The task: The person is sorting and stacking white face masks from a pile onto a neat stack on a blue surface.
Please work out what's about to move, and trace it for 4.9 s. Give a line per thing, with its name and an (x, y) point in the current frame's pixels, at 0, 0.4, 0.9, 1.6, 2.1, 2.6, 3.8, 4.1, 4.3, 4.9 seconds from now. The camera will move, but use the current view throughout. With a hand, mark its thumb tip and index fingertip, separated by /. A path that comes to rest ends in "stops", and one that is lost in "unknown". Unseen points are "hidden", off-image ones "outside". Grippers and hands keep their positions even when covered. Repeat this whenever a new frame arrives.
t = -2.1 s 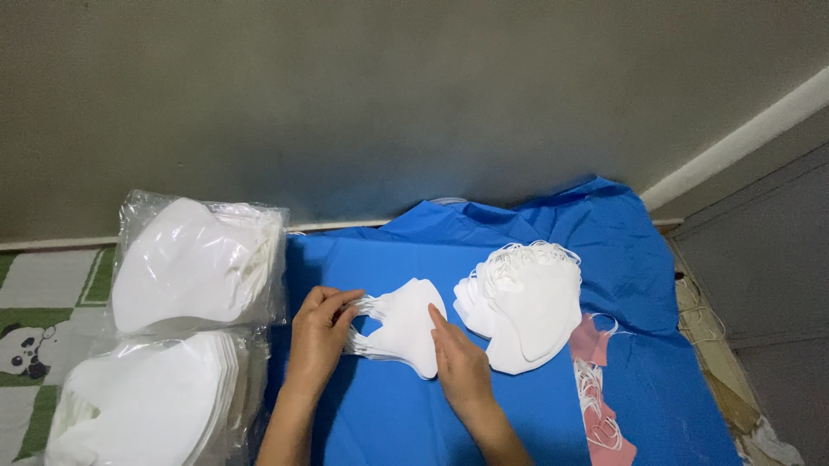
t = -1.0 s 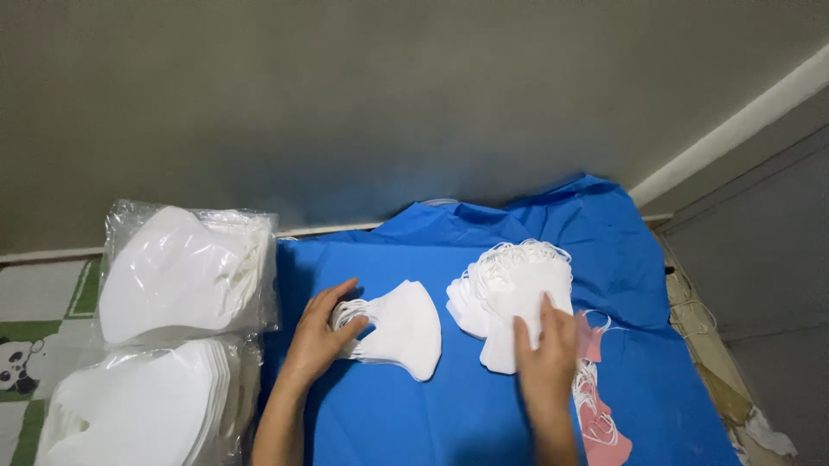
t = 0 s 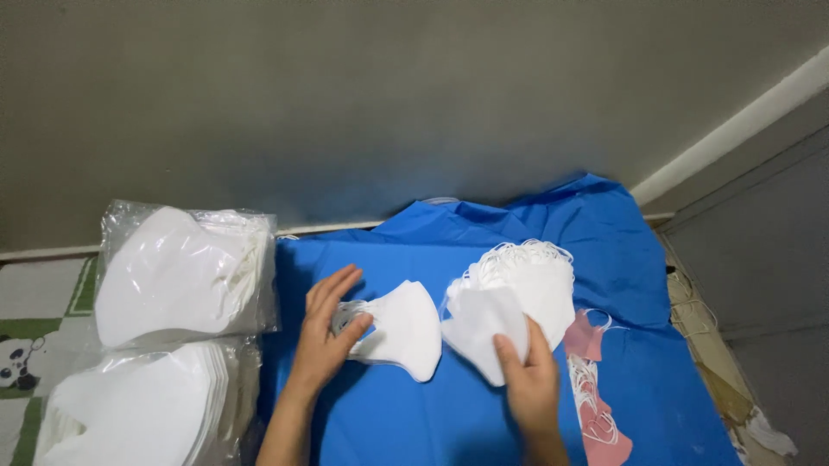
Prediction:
white face mask: (483, 330) (418, 326) (398, 327) (395, 329) (399, 330) (399, 330) hidden hidden hidden hidden
white face mask: hidden hidden hidden (525, 300) (525, 300) (525, 301) (420, 334) (400, 329) stops
left hand: (375, 321)/(363, 277) (376, 323)/(376, 296) (356, 311)/(358, 300) (347, 323)/(359, 301) (365, 314)/(342, 280) (364, 314)/(344, 283) (384, 341)/(385, 299) (352, 307)/(358, 296) (350, 308)/(356, 295) (354, 314)/(356, 299)
right hand: (498, 342)/(508, 313) (447, 330)/(463, 293) (426, 329)/(429, 300) (420, 335)/(417, 308) (523, 325)/(567, 303) (517, 321)/(562, 301) (446, 346)/(457, 306) (428, 339)/(439, 303) (423, 337)/(430, 307) (421, 341)/(428, 310)

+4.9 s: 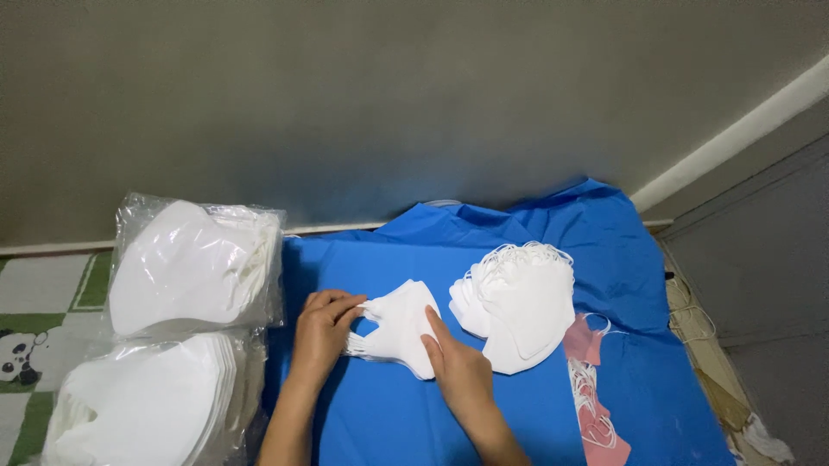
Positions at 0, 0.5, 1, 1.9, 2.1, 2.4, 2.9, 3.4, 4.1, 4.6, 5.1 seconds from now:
stack of white face masks: (398, 330) (398, 330) (398, 330) (398, 330) (398, 330) (398, 330) (398, 330) (398, 330) (398, 330) (396, 346) (397, 354)
white face mask: (527, 302) (527, 302) (526, 305) (540, 307) (554, 309) (444, 328) (410, 327) (401, 333) (401, 333) hidden hidden
left hand: (361, 314)/(363, 299) (363, 315)/(347, 279) (371, 312)/(351, 284) (374, 314)/(354, 287) (370, 312)/(350, 280) (378, 345)/(358, 268) (351, 307)/(358, 296) (354, 312)/(354, 294) (390, 342)/(383, 300) (384, 353)/(376, 323) (384, 368)/(381, 344)
right hand: (427, 341)/(434, 310) (526, 324)/(571, 301) (528, 325)/(550, 304) (567, 325)/(579, 323) (579, 337)/(587, 325) (479, 346)/(478, 324) (443, 342)/(444, 311) (439, 345)/(453, 311) (424, 356)/(449, 318) (418, 370)/(430, 330) (418, 377)/(438, 322)

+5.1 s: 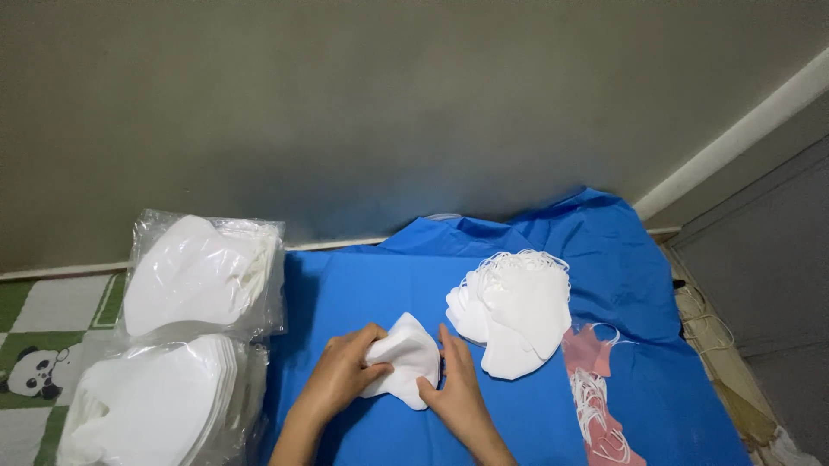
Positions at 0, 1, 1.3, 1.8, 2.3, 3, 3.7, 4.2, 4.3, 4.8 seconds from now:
stack of white face masks: (400, 360) (408, 359) (410, 362) (408, 364) (410, 365) (421, 360) (409, 361) stops
left hand: (388, 373)/(385, 350) (411, 388)/(406, 333) (414, 389)/(409, 337) (416, 380)/(412, 344) (412, 375)/(413, 352) (429, 383)/(440, 348) (396, 385)/(408, 350) (406, 379)/(405, 344) (417, 379)/(405, 340) (416, 375)/(411, 349)
right hand: (422, 383)/(441, 330) (418, 392)/(452, 337) (418, 397)/(452, 340) (407, 407)/(434, 349) (421, 391)/(442, 336) (454, 362)/(458, 321) (451, 374)/(461, 322) (430, 379)/(435, 330) (425, 383)/(441, 326) (413, 390)/(446, 328)

